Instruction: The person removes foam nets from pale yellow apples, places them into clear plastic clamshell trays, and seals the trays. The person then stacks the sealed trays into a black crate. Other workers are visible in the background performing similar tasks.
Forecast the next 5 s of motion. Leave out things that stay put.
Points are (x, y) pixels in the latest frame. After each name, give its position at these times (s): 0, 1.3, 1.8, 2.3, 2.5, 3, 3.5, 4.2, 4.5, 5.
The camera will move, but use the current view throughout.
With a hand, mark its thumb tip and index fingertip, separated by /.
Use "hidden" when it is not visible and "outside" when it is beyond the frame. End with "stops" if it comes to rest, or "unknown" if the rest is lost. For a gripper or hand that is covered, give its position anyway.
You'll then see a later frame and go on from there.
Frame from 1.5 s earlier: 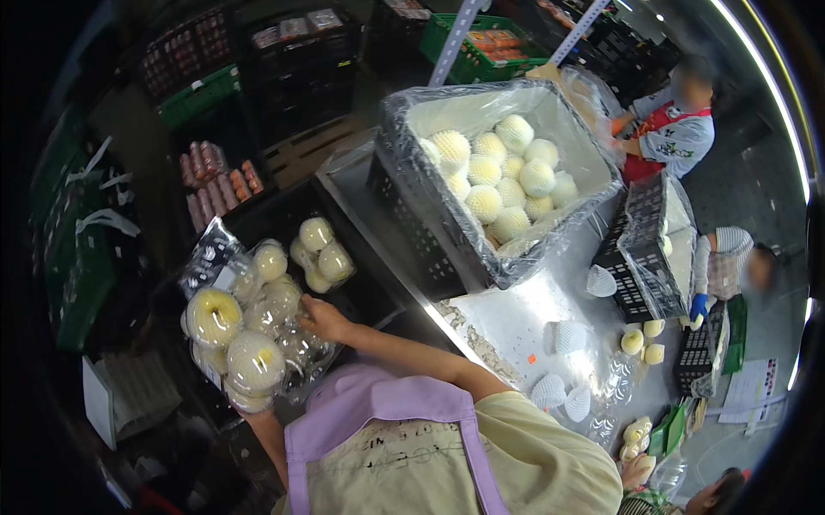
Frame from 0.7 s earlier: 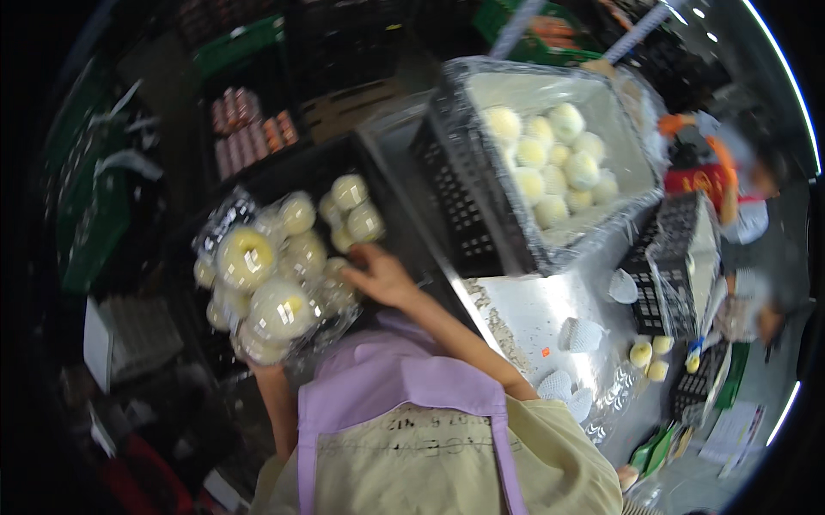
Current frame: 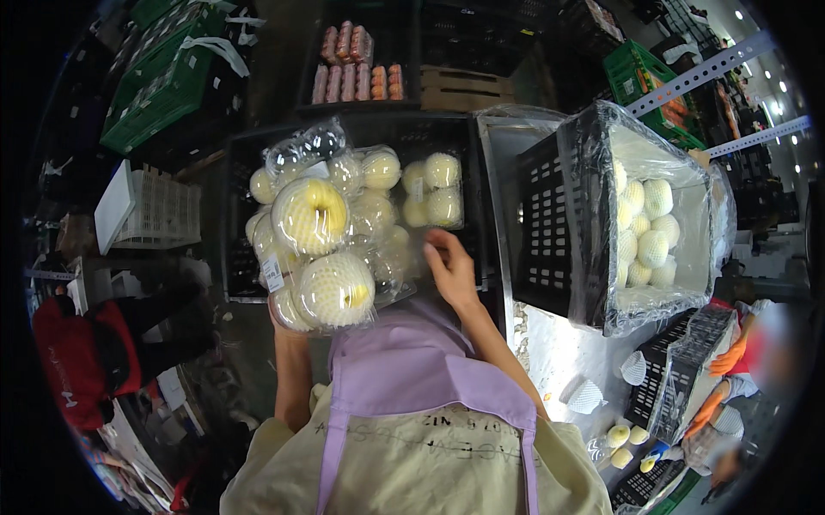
labeled clamshell of four apples: (313, 255) (247, 268) (288, 243) (357, 260) (366, 277) (430, 280) (459, 245) (462, 240) (459, 232) (460, 231)
empty clear plastic clamshell: (312, 154) (616, 233) (677, 285) (668, 271) (668, 271) (668, 271) hidden hidden hidden hidden
labeled clamshell of four apples: (433, 191) (433, 191) (433, 191) (433, 191) (436, 192) (427, 182) (433, 171) (407, 171) stops
left hand: (276, 277)/(296, 260) (229, 309)/(241, 285) (251, 275)/(269, 259) (298, 277)/(320, 264) (302, 284)/(326, 274) (364, 276)/(391, 281) (418, 257)/(438, 249) (434, 261)/(442, 248) (450, 267)/(465, 262) (466, 270)/(484, 265)
right hand: (427, 248)/(430, 235) (648, 316)/(652, 298) (688, 337)/(684, 325) (469, 207)/(475, 200) (460, 200)/(469, 193) (448, 172)/(455, 172) (455, 164)/(464, 162) (466, 191)/(479, 200) (451, 185)/(462, 187) (431, 186)/(440, 183)

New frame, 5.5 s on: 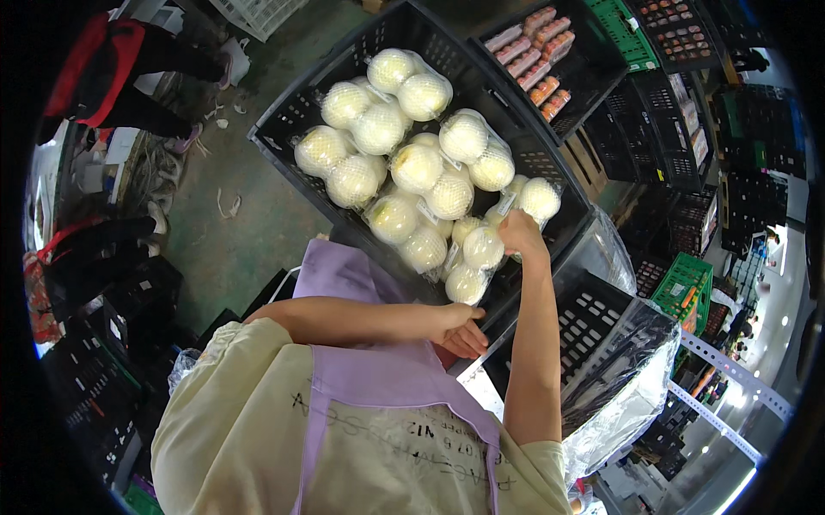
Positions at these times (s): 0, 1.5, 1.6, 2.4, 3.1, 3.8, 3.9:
labeled clamshell of four apples: (472, 260) (475, 274) (475, 274) (469, 267) (373, 197) outside outside
labeled clamshell of four apples: (527, 206) (527, 206) (527, 206) (526, 201) outside hidden hidden
black crate of packed apples: (425, 178) (435, 175) (436, 173) (428, 172) (326, 37) outside outside
left hand: (482, 311)/(484, 337) (325, 91)/(317, 82) (338, 89)/(329, 84) (344, 66)/(337, 76) outside unknown
right hand: (506, 230)/(507, 235) (529, 279)/(542, 288) (531, 279)/(543, 289) (539, 267)/(535, 272) (565, 243)/(536, 218) outside outside

